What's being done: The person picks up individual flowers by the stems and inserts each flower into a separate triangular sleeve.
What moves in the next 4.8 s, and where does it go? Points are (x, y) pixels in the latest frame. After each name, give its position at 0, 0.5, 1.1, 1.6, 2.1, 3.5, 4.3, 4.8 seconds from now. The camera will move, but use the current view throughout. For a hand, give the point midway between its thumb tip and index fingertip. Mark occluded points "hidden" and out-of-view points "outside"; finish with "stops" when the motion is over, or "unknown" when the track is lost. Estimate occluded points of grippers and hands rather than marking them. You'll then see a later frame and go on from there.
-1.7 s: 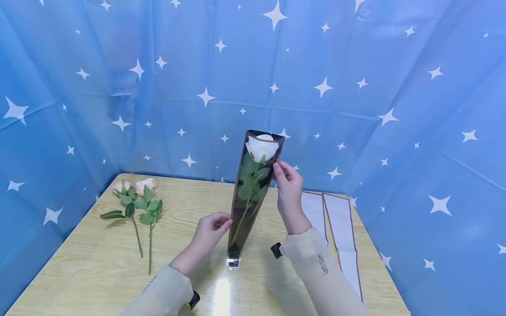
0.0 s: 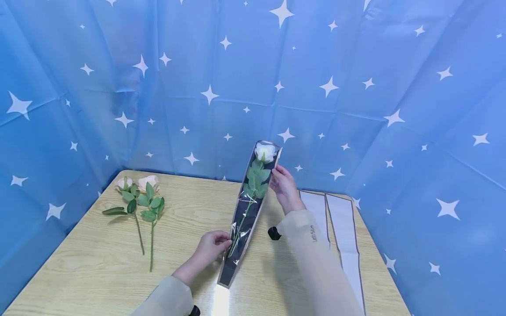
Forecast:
white rose in black sleeve: (249, 207) (247, 216) (242, 225) (242, 230) (245, 231) (239, 230) stops
left hand: (238, 242) (235, 245) (231, 248) (235, 254) (238, 254) (211, 239) (157, 234) (158, 236)
right hand: (278, 167) (279, 181) (276, 194) (268, 202) (267, 212) (281, 218) (330, 248) (334, 244)

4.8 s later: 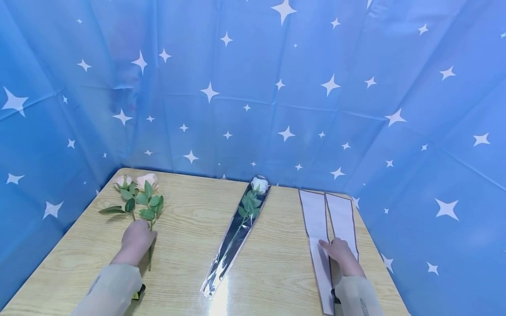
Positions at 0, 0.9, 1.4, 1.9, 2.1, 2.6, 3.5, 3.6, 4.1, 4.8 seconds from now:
large peach rose: (151, 209) (154, 210) (157, 211) (164, 208) (163, 208) (162, 205) (165, 204) (165, 204) (167, 201) (168, 200)
white triangular sleeve: (317, 233) (314, 231) (315, 231) (313, 235) (310, 235) (304, 234) (298, 228) (298, 223) (287, 217) (284, 226)
left hand: (157, 235) (160, 230) (168, 228) (173, 222) (174, 222) (173, 220) (176, 220) stops
right hand: (333, 243) (331, 241) (334, 235) (327, 225) (322, 224) (316, 218) (314, 207) (314, 203) (307, 207) (301, 201)

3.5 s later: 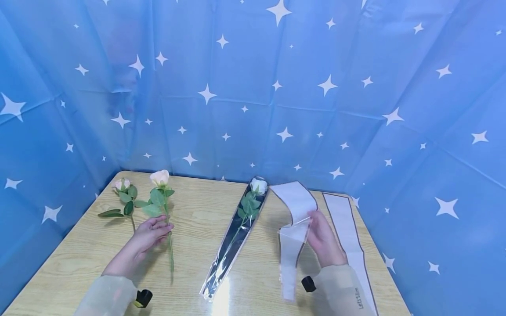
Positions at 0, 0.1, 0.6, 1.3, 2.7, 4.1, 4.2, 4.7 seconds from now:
large peach rose: (164, 206) (164, 206) (165, 204) (167, 202) (181, 148) (178, 121) (179, 121) (185, 121)
white triangular sleeve: (296, 228) (296, 224) (284, 217) (281, 226) (263, 228) (256, 232) stops
left hand: (174, 222) (174, 222) (175, 221) (177, 220) (205, 179) (215, 153) (217, 154) (224, 157)
right hand: (313, 207) (313, 204) (306, 207) (299, 201) (274, 206) (263, 211) stops

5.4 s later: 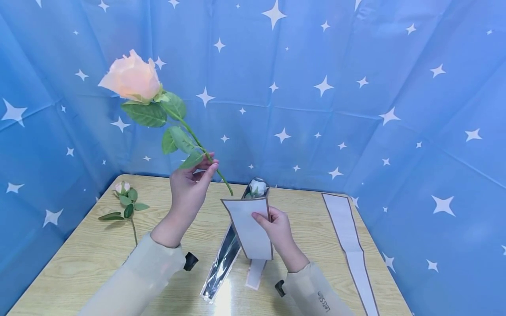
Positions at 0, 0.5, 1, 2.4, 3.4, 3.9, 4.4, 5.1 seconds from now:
large peach rose: (179, 124) (177, 122) (181, 126) (213, 137) (235, 148) (236, 151) (242, 156) (233, 160)
white triangular sleeve: (253, 233) (252, 231) (251, 232) (245, 231) (241, 233) (241, 233) (241, 233) (237, 236)
left hand: (223, 160) (222, 159) (224, 161) (242, 177) (249, 188) (248, 185) (248, 189) (234, 165)
right hand: (259, 214) (259, 214) (258, 214) (253, 214) (247, 216) (248, 215) (248, 215) (245, 221)

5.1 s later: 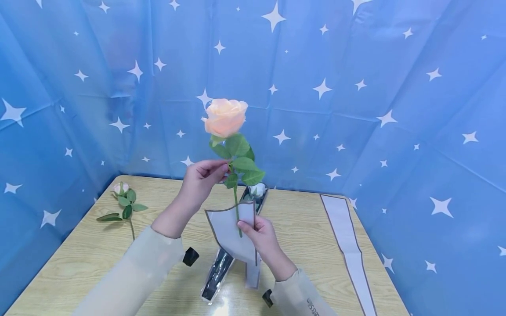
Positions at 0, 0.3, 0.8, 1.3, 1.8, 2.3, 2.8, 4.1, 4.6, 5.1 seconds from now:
right hand: (244, 222) (243, 223) (247, 219) (254, 216) (257, 214) (254, 218) (252, 219) (248, 220) (248, 217) (251, 214)

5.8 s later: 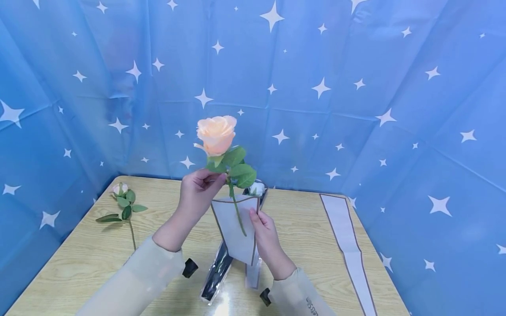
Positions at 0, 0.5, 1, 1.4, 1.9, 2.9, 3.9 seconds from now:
large peach rose: (227, 173) (225, 173) (227, 176) (229, 177) (234, 181) (237, 184) (237, 187)

